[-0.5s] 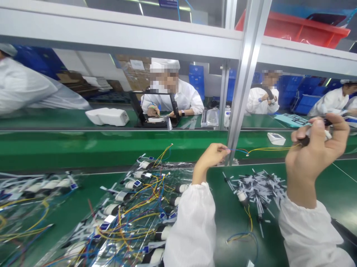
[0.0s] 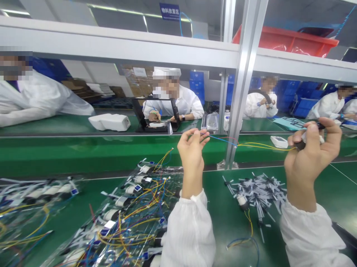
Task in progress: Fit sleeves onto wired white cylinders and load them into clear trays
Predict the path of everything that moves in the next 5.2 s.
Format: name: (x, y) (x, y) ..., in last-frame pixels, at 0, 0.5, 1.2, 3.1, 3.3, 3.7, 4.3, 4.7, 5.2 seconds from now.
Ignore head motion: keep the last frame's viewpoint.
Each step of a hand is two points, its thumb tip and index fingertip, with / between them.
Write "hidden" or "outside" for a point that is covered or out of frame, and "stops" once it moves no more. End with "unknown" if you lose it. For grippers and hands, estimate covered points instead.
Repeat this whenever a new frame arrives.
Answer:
white cylinder with coloured wires: (308, 138) (297, 142) (283, 145) hidden (234, 142) (218, 139) (242, 150) (245, 152) (245, 153)
translucent sleeve tubes on black joint: (317, 125) (305, 125) (280, 128) (268, 125) (273, 125) (265, 135) (267, 141) (272, 145) (274, 147)
left hand: (200, 129)/(196, 130) (213, 129)/(214, 133) (239, 135)/(237, 139) (259, 132)/(259, 148) (236, 123)/(241, 138) (236, 132)/(227, 143) (260, 150)/(248, 157) (261, 152)/(243, 160) (258, 153)/(243, 161)
right hand: (309, 126)/(321, 122) (296, 126)/(305, 123) (272, 131)/(277, 127) (257, 139)/(273, 117) (259, 136)/(273, 117) (269, 134)/(263, 133) (256, 142)/(264, 137) (258, 147)/(269, 143) (256, 150)/(270, 146)

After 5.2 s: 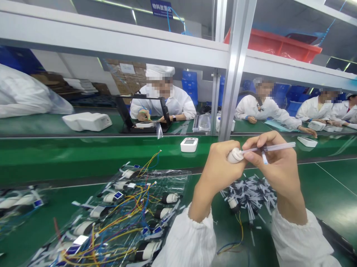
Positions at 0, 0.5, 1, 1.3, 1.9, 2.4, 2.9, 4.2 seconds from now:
white cylinder with coloured wires: (235, 156) (242, 158) (248, 163) (233, 157) (234, 161) (235, 162) (230, 157) (244, 166)
translucent sleeve tubes on black joint: (263, 149) (264, 152) (263, 159) (250, 152) (254, 156) (253, 159) (245, 150) (245, 143)
left hand: (248, 156)/(232, 163) (248, 158)/(238, 166) (243, 166)/(243, 168) (234, 161)/(230, 164) (234, 165)/(226, 168) (234, 167)/(228, 170) (236, 162)/(236, 164) (230, 141)/(231, 140)
right hand: (244, 153)/(259, 149) (244, 154)/(261, 153) (254, 163)/(259, 164) (239, 156)/(244, 156) (240, 157)/(240, 161) (243, 156)/(236, 166) (235, 156)/(232, 150) (240, 141)/(241, 136)

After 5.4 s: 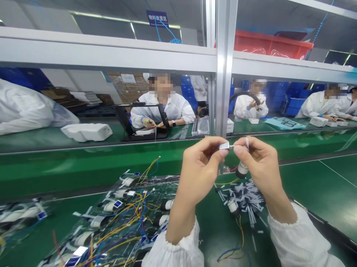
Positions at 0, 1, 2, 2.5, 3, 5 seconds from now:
white cylinder with coloured wires: (242, 170) (240, 169) (246, 172) (249, 173) (230, 172) hidden
translucent sleeve tubes on black joint: (245, 147) (247, 148) (241, 152) (244, 156) (241, 154) hidden
left hand: (229, 149)/(229, 146) (224, 153)/(232, 154) (224, 151)/(230, 152) (230, 154)/(240, 157) (213, 176)/(211, 181) (194, 163)/(196, 157)
right hand: (234, 145)/(233, 148) (234, 146)/(235, 151) (240, 147)/(232, 153) (232, 154)/(238, 157) (240, 145)/(242, 148) outside

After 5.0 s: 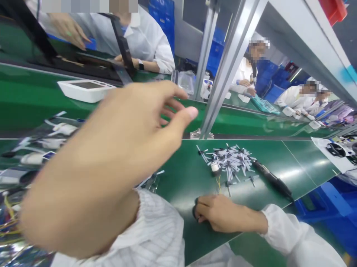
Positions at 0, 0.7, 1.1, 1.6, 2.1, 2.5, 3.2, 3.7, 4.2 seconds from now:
white cylinder with coloured wires: (215, 168) (229, 135) (240, 110) (137, 72) (148, 101) (183, 106) (202, 112) (203, 113) (206, 116)
translucent sleeve tubes on black joint: (201, 153) (201, 153) (201, 153) (201, 153) (192, 140) (221, 106) (228, 109) (227, 110) (227, 113)
left hand: (200, 115)/(200, 109) (235, 141)/(232, 153) (226, 100)/(240, 113) (124, 35)/(151, 48) (130, 14)/(165, 91) (188, 59)/(192, 104) (221, 74)/(209, 112) (224, 76)/(212, 113) (224, 83)/(215, 118)
right hand: (202, 218)/(198, 219) (265, 92)/(264, 102) (277, 108)/(277, 113) (216, 136)/(218, 133) (195, 143)/(192, 144) (225, 104)/(220, 88) (218, 104)/(217, 105) (220, 100)/(220, 106) (223, 100)/(221, 109)

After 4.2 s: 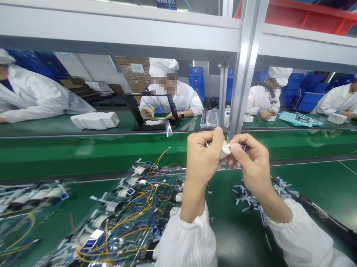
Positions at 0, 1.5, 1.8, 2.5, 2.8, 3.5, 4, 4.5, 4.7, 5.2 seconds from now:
white cylinder with coloured wires: (225, 149) (224, 147) (246, 162) (242, 179) (246, 174) (240, 178) (246, 177) (248, 169) stops
translucent sleeve tubes on black joint: (240, 148) (245, 133) (264, 141) (254, 161) (269, 159) (254, 165) (270, 157) (271, 147) (267, 147) (273, 145)
left hand: (229, 126)/(227, 158) (229, 127)/(227, 146) (250, 142)/(245, 158) (228, 146)/(230, 146) (237, 145)/(235, 146) (229, 143)/(229, 137) (240, 142)/(233, 142) (239, 144)/(235, 141) (234, 142)/(231, 139) (239, 144)/(239, 143)
right hand: (230, 143)/(231, 149) (254, 129)/(256, 125) (267, 122)/(267, 129) (245, 133)/(246, 138) (251, 132)/(250, 146) (242, 141)/(245, 149) (251, 142)/(249, 149) (241, 140)/(240, 143) (240, 138)/(239, 142) (242, 138)/(243, 145)

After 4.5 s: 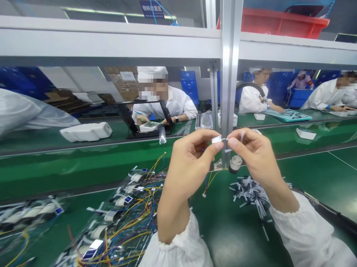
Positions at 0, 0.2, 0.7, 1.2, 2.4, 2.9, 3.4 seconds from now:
white cylinder with coloured wires: (235, 164) (234, 164) (237, 164) (240, 162) hidden (242, 171) (208, 162)
translucent sleeve tubes on black joint: (240, 141) (239, 141) (240, 140) (245, 140) (246, 144) (243, 150) (223, 150)
left hand: (226, 142)/(223, 140) (221, 141)/(219, 139) (227, 142)/(227, 142) (229, 143)/(231, 145) (227, 145)/(233, 146) (235, 163)/(233, 150) (174, 148)/(176, 144)
right hand: (227, 138)/(227, 141) (225, 137)/(226, 140) (228, 137)/(231, 143) (232, 135)/(235, 144) (238, 143)/(234, 149) (235, 140)/(237, 145) (221, 140)/(222, 144)

